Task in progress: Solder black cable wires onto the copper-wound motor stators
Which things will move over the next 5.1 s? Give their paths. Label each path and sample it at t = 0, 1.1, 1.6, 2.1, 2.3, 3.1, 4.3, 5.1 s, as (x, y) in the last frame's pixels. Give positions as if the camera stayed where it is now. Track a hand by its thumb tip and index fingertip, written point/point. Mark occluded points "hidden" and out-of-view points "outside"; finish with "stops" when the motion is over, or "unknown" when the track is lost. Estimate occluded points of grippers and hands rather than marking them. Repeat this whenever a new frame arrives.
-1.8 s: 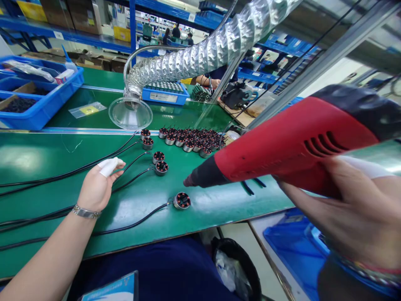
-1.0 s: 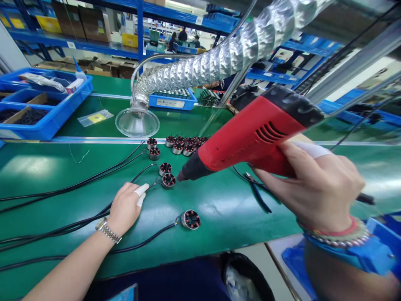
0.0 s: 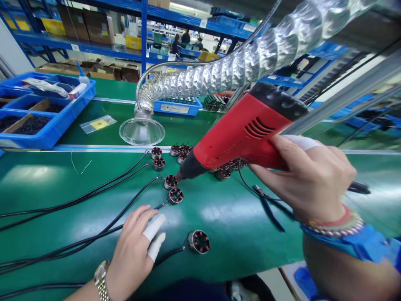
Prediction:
red heat gun: (241, 131) (202, 109) (194, 108) (181, 101) (167, 99) (157, 99) (161, 104) (161, 107)
left hand: (157, 231)/(164, 217) (159, 237)/(166, 226) (160, 240)/(167, 228) (162, 243)/(168, 230) (162, 244)/(168, 232) (164, 248)/(168, 235) (163, 240)/(166, 239) (163, 242)/(165, 240)
right hand: (249, 157)/(269, 138) (211, 129)/(222, 112) (207, 126)/(214, 111) (194, 120)/(203, 101) (185, 116)/(191, 98) (179, 114)/(179, 98) (183, 118)/(185, 103) (186, 120)/(185, 107)

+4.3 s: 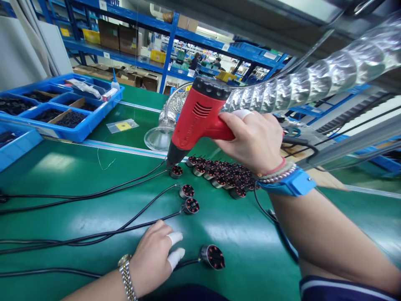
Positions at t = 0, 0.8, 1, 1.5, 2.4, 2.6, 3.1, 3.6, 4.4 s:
red heat gun: (197, 118) (196, 121) (195, 121) (207, 125) (217, 133) (218, 134) (218, 134) (222, 152) (226, 157)
left hand: (180, 248)/(182, 247) (181, 250)/(182, 249) (181, 251)/(181, 250) (180, 249)/(182, 245) (161, 208)/(156, 188) (160, 207)/(154, 187) (156, 200)/(147, 178) (154, 198)/(142, 176) (154, 198)/(143, 176)
right hand: (217, 134)/(220, 121) (219, 136)/(220, 124) (218, 136)/(219, 123) (231, 144)/(232, 128) (242, 153)/(245, 136) (242, 153)/(245, 135) (243, 154)/(248, 138) (252, 173)/(257, 151) (260, 180)/(265, 156)

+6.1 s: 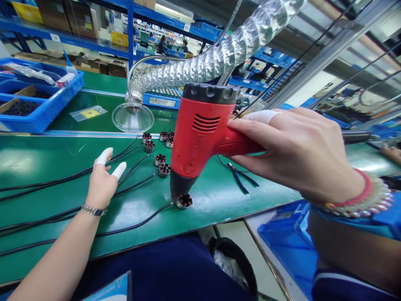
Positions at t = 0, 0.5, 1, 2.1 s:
red heat gun: (200, 136) (205, 139) (203, 138) (170, 91)
right hand: (228, 148)/(232, 127) (232, 153)/(239, 132) (231, 151)/(235, 130) (188, 105)/(190, 93)

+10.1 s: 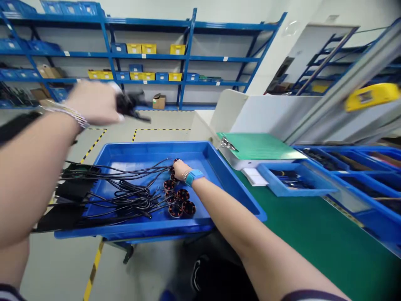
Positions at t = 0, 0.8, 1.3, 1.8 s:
bunch of motor stators with black cables: (172, 170) (173, 169) (165, 169) (185, 182)
right hand: (172, 172)/(173, 167) (178, 177)/(172, 173) (169, 178)/(163, 174) (257, 211)/(247, 201)

